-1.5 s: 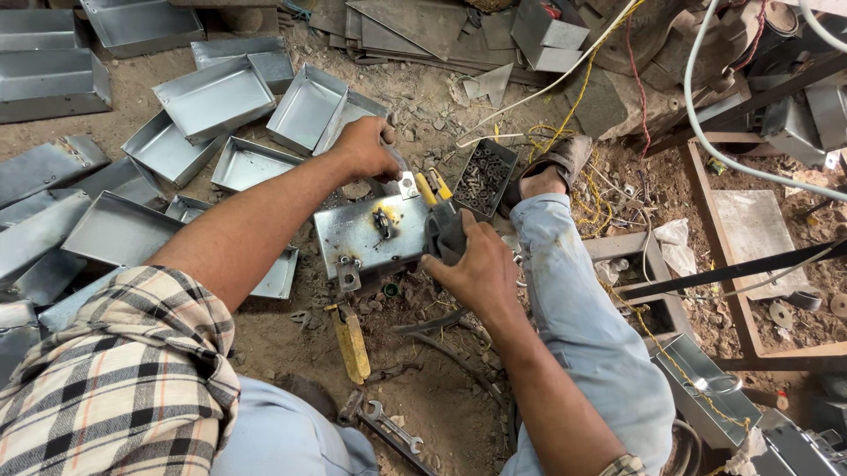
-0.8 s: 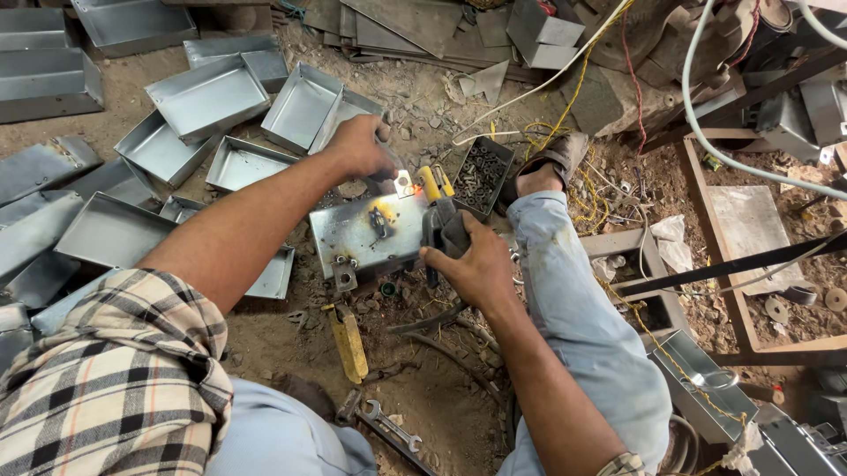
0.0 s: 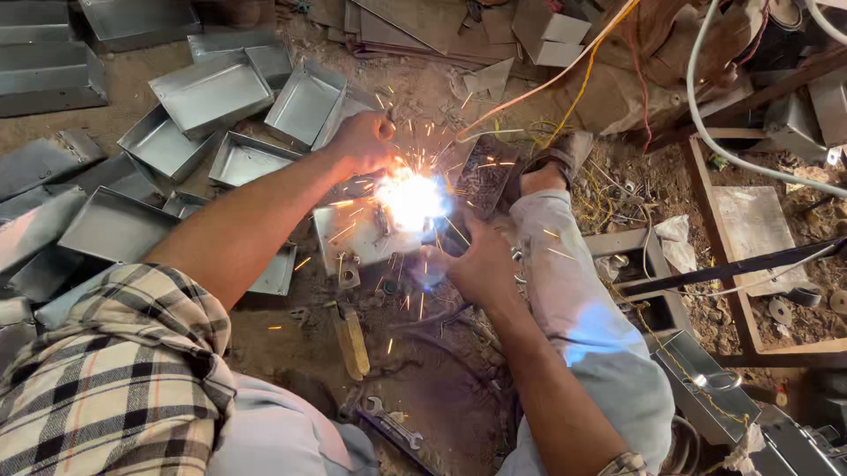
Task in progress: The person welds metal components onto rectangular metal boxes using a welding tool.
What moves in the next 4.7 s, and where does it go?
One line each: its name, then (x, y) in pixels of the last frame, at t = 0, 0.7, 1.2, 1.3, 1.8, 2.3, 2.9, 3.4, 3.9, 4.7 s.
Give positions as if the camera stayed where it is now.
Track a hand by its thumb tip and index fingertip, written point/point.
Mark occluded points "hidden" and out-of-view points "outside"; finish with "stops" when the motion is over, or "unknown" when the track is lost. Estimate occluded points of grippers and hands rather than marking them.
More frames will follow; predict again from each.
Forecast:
black and yellow electrode holder: (447, 218) (482, 212) (479, 215) (478, 216) (462, 233) (441, 197) (450, 207) (439, 198) (447, 204) (456, 193)
short welding rod stub: hidden (458, 168) (452, 171) (451, 172) (429, 185) hidden hidden hidden hidden hidden
left hand: (392, 166)/(383, 144) (394, 172)/(386, 144) (394, 172)/(390, 152) (394, 172)/(390, 152) (351, 100)/(357, 95) outside/(344, 432) outside/(364, 421) outside/(361, 437) outside/(365, 428) outside/(354, 445)
right hand: (425, 255)/(459, 216) (460, 239)/(480, 223) (455, 243)/(472, 224) (455, 245)/(472, 223) (463, 259)/(458, 242) (448, 248)/(460, 194) (446, 243)/(447, 195) (444, 246)/(457, 189) (446, 247)/(451, 187) (463, 236)/(478, 196)

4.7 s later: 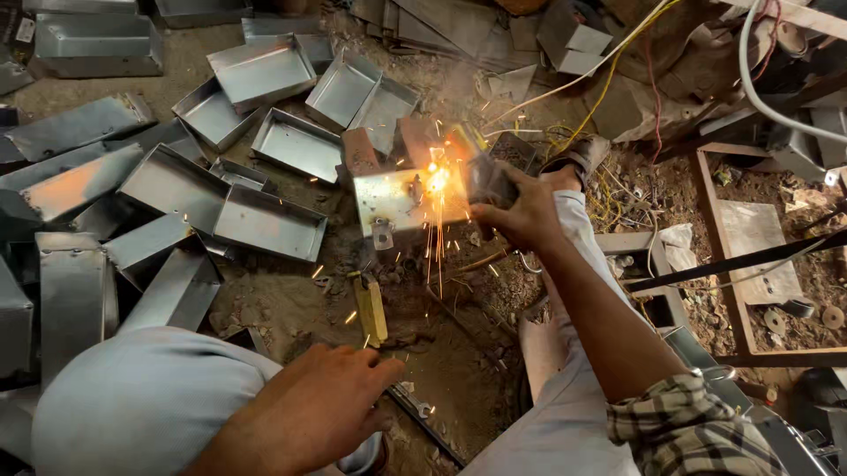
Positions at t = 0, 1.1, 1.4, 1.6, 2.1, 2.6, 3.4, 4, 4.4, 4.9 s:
black and yellow electrode holder: (479, 175) (470, 198) (470, 197) (473, 200) (480, 200) (485, 204) (470, 195) (469, 196) (471, 197) (465, 193)
left hand: (377, 418)/(380, 384) (383, 428)/(390, 378) (385, 429)/(390, 380) (383, 427)/(387, 386) (377, 423)/(388, 384) (382, 434)/(395, 381) (382, 436)/(391, 382) (379, 438)/(390, 385) (378, 438)/(386, 388) (383, 431)/(388, 380)
right hand: (483, 215)/(499, 180) (457, 236)/(485, 196) (457, 235)/(481, 200) (457, 233)/(475, 191) (466, 224)/(486, 198) (466, 235)/(487, 211) (460, 230)/(488, 198) (458, 230)/(481, 204) (462, 233)/(484, 194) (455, 236)/(490, 188)

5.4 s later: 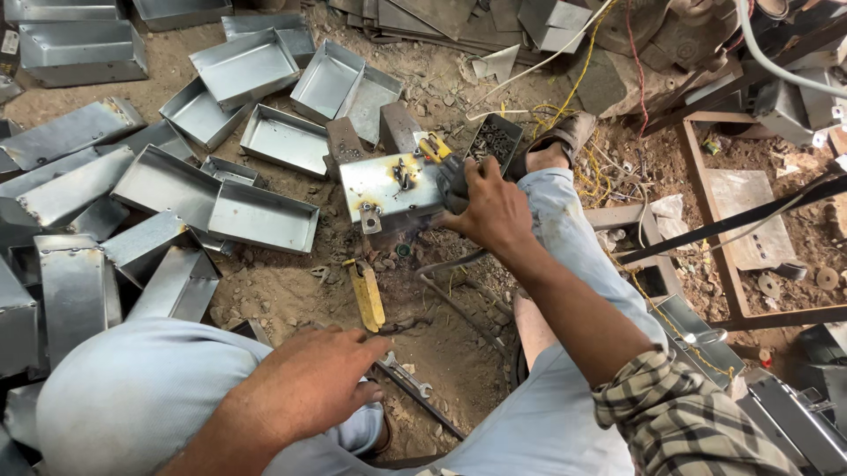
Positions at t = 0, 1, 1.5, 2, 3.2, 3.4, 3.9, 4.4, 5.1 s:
black and yellow electrode holder: (451, 172) (486, 247) (457, 270) (455, 267) (513, 302) (500, 301) (485, 254) stops
short welding rod stub: hidden (467, 214) (433, 258) (446, 303) (446, 303) (446, 303) (446, 303) hidden hidden
left hand: (375, 401)/(386, 348) (370, 395)/(379, 342) (366, 394)/(374, 342) (365, 394)/(369, 346) (242, 191)/(237, 178) (196, 124)/(200, 129) outside outside outside
right hand: (440, 223)/(474, 174) (480, 245)/(478, 253) (451, 280)/(456, 283) (449, 289)/(468, 267) (523, 288)/(505, 291) (511, 292)/(495, 295) (494, 261)/(478, 258) (487, 272)/(472, 264) (484, 263)/(469, 262)

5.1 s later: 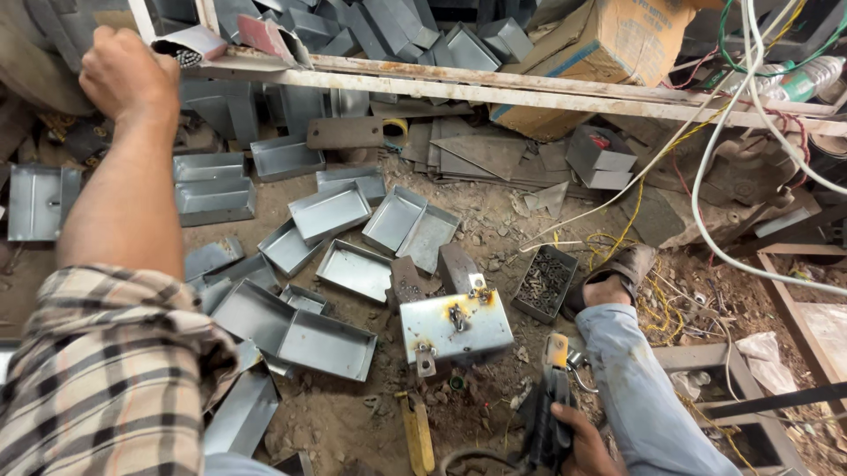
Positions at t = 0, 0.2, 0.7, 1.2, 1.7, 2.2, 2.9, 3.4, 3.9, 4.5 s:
black and yellow electrode holder: (551, 397) (556, 394) (556, 406) (567, 408) (555, 428) (545, 433) outside outside outside outside
long welding rod: hidden hidden (189, 405) (522, 415) (393, 399) (366, 404) (520, 409) (578, 394) (563, 383) (571, 383)
left hand: (147, 60)/(132, 57) (135, 52)/(119, 55) (172, 253)/(187, 260) (502, 441)/(503, 426) (462, 405)/(459, 393) (451, 409)/(442, 400) (514, 444)/(510, 416) outside outside outside
right hand: (555, 410)/(538, 405) (558, 404)/(542, 401) (570, 411)/(547, 405) (580, 414)/(567, 419) (559, 447)/(537, 442) (547, 458)/(536, 429) outside outside outside outside

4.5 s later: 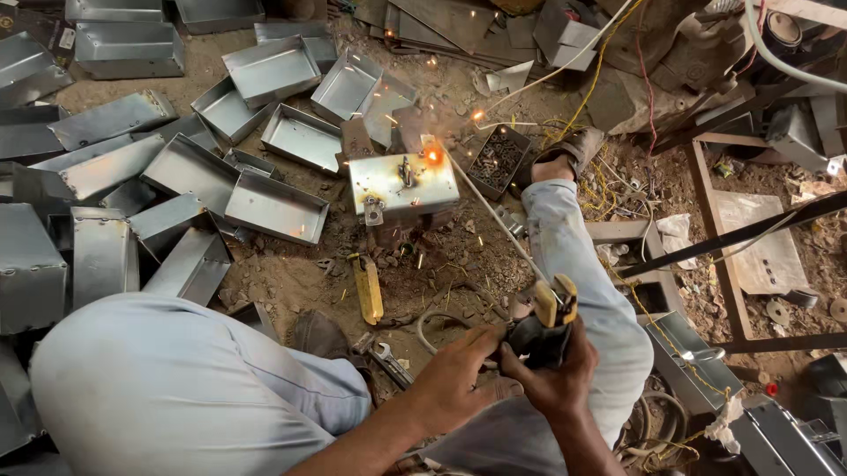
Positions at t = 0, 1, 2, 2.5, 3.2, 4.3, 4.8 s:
black and yellow electrode holder: (545, 327) (540, 323) (539, 322) (552, 334) (550, 334) (544, 378) (531, 359)
long welding rod: (494, 214) (491, 221) (488, 222) (500, 218) (498, 221) (457, 266) (434, 262)
left hand: (524, 390)/(512, 323) (519, 391)/(507, 320) (518, 391)/(505, 323) (527, 400)/(516, 328) (527, 402)/(513, 330) (515, 458)/(511, 395) (511, 429)/(511, 378)
right hand: (503, 346)/(541, 308) (499, 345)/(536, 312) (501, 347)/(539, 312) (509, 350)/(547, 318) (510, 356)/(548, 321) (506, 406)/(532, 362) (498, 397)/(528, 328)

